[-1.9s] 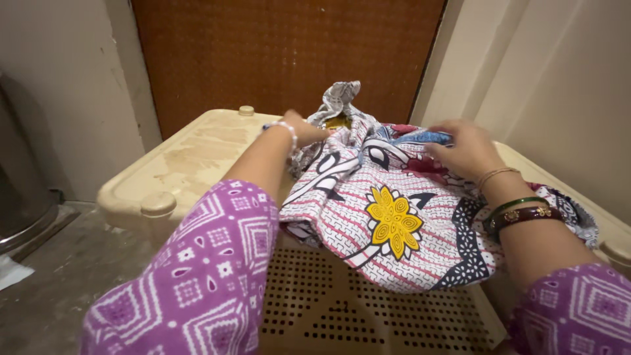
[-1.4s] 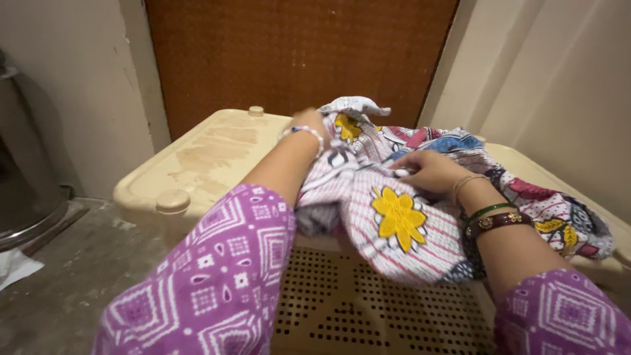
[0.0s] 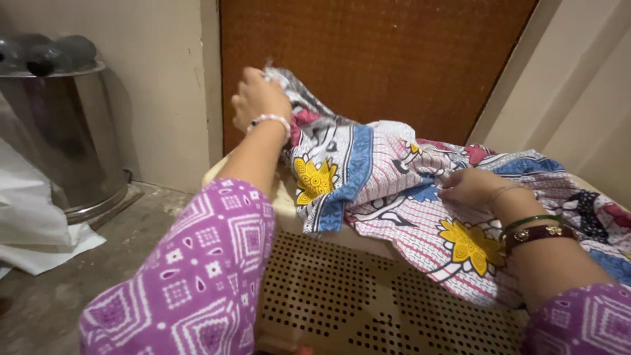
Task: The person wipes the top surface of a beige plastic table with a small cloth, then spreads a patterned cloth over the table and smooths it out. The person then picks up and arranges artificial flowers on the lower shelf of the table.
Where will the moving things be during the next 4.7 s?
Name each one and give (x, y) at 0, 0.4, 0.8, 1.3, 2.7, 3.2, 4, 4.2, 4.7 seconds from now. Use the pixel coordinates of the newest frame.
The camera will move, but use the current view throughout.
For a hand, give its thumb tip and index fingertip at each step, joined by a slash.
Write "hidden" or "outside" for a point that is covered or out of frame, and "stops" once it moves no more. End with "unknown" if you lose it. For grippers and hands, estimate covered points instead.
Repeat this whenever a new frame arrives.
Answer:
floral patterned cloth: (424, 202) (411, 198) (363, 179) (327, 188) (330, 195) (332, 178) (322, 179) (320, 180) (334, 188)
left hand: (283, 84)/(261, 85) (336, 137)/(314, 98) (285, 120)/(279, 124) (233, 146)/(216, 131) (248, 109)/(251, 103) (251, 113)/(254, 105) (219, 147)/(202, 119) (196, 116)/(195, 114) (291, 118)/(287, 109)
right hand: (437, 187)/(444, 185) (385, 119)/(382, 112) (357, 142)/(355, 123) (321, 143)/(325, 137) (350, 125)/(359, 124) (359, 106)/(366, 117) (316, 138)/(324, 125) (322, 138)/(328, 127) (314, 138)/(310, 127)

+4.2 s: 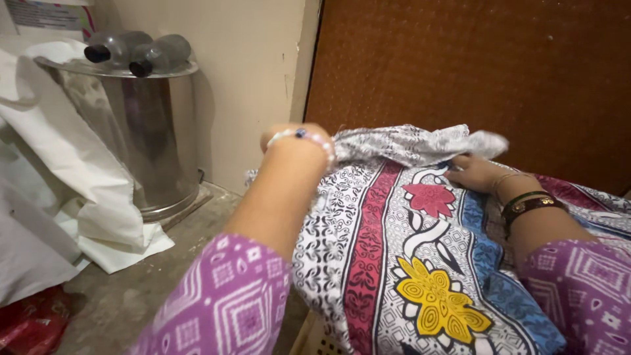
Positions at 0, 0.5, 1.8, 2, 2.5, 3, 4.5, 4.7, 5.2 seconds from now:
floral patterned cloth: (463, 242) (471, 248) (477, 234) (485, 235) (507, 248) (518, 258) (584, 286) (587, 284) (607, 297)
left hand: (328, 156)/(321, 149) (428, 156)/(418, 142) (402, 152)/(390, 134) (409, 160)/(395, 144) (418, 158)/(395, 145) (446, 188)/(408, 175) (504, 209)/(463, 171) (502, 209)/(465, 173) (439, 230)/(417, 187)
right hand: (446, 176)/(449, 161) (436, 176)/(428, 160) (464, 157)/(472, 152) (489, 168)/(492, 165) (507, 178)/(510, 164) (527, 182)/(529, 179) (600, 214)/(598, 204) (590, 214)/(589, 206) (550, 226)/(542, 208)

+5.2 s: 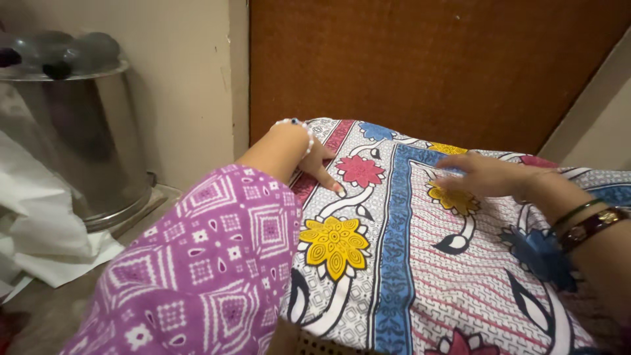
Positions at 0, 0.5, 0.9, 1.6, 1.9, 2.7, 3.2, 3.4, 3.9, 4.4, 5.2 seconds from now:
floral patterned cloth: (478, 242) (464, 246) (456, 241) (463, 248) (452, 239) (425, 234) (440, 230) (438, 226) (464, 222) (437, 211) (451, 225)
left hand: (337, 197)/(331, 162) (309, 179)/(286, 147) (277, 144)/(270, 140) (245, 173)/(236, 169) (286, 151)/(273, 144) (297, 156)/(299, 147) (308, 164)/(311, 159) (320, 170)/(319, 155) (362, 123)/(360, 122) (356, 146)/(350, 137) (357, 159)/(346, 142)
right hand: (441, 187)/(443, 173) (403, 196)/(405, 188) (403, 183)/(402, 181) (380, 216)/(369, 202) (365, 172)/(362, 167) (365, 169)/(369, 167) (383, 165)/(381, 150) (381, 158)/(380, 144) (369, 160)/(370, 144) (367, 144)/(371, 145) (418, 175)/(412, 162)

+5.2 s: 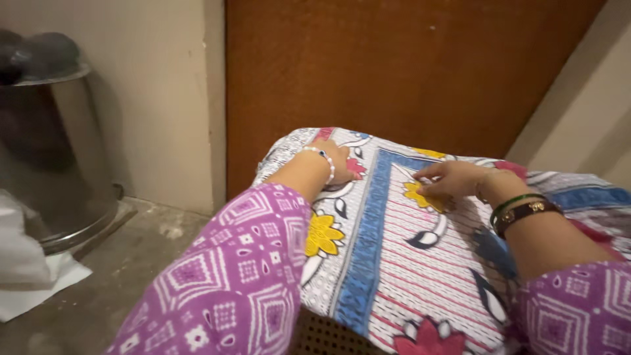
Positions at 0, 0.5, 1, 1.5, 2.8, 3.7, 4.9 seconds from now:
floral patterned cloth: (458, 247) (500, 271) (532, 270) (483, 268) (503, 252) (482, 241) (484, 258)
left hand: (358, 177)/(345, 158) (516, 267)/(458, 246) (572, 284)/(490, 234) (582, 287)/(540, 253) outside outside outside
right hand: (422, 193)/(413, 178) (491, 224)/(480, 205) (578, 261)/(572, 232) outside outside outside outside

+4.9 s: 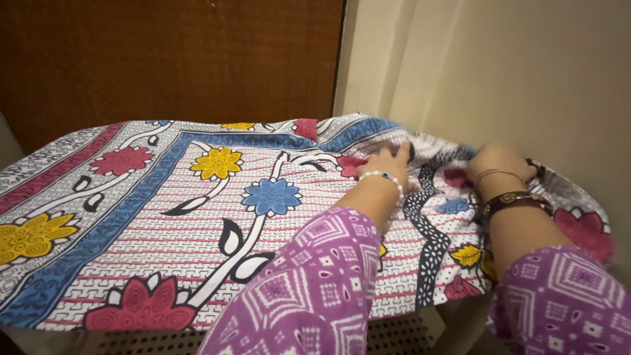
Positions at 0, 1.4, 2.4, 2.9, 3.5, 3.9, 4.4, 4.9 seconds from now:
floral patterned cloth: (276, 207) (276, 206) (271, 212) (274, 212) (292, 219) (268, 198) (255, 209) (269, 217)
left hand: (418, 190)/(406, 142) (373, 134)/(370, 134) (361, 154)/(355, 148) (377, 171)/(367, 158) (398, 180)/(379, 167) (370, 172)/(363, 163) (352, 136)/(352, 130) (338, 130)/(338, 122)
right hand: (474, 162)/(483, 155) (408, 158)/(399, 154) (453, 163)/(464, 150) (443, 169)/(459, 172) (460, 171)/(474, 156) (445, 161)/(455, 168) (423, 135)/(422, 125) (405, 138)/(417, 147)

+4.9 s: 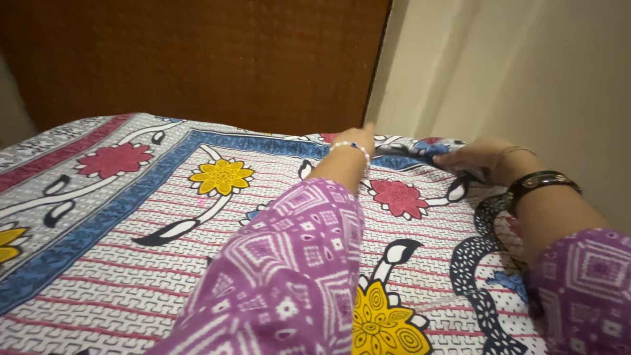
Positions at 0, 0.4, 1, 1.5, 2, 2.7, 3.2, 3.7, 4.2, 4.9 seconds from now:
floral patterned cloth: (281, 227) (274, 227) (275, 225) (266, 224) (262, 222) (266, 219) (283, 226) (286, 227) (294, 218) (284, 211)
left hand: (365, 139)/(366, 129) (363, 158)/(361, 149) (364, 145)/(361, 132) (422, 184)/(426, 167) (414, 174)/(391, 163) (347, 160)/(338, 147) (332, 156)/(310, 147) (366, 198)/(330, 181) (496, 273)/(454, 221) (479, 248)/(455, 232)
right hand: (441, 155)/(454, 167) (448, 162)/(450, 168) (468, 163)/(475, 151) (480, 140)/(485, 139) (473, 182)/(487, 190) (400, 168)/(404, 157) (439, 200)/(452, 188) (531, 222)/(539, 226) (538, 220)/(539, 207) (554, 245)/(552, 232)

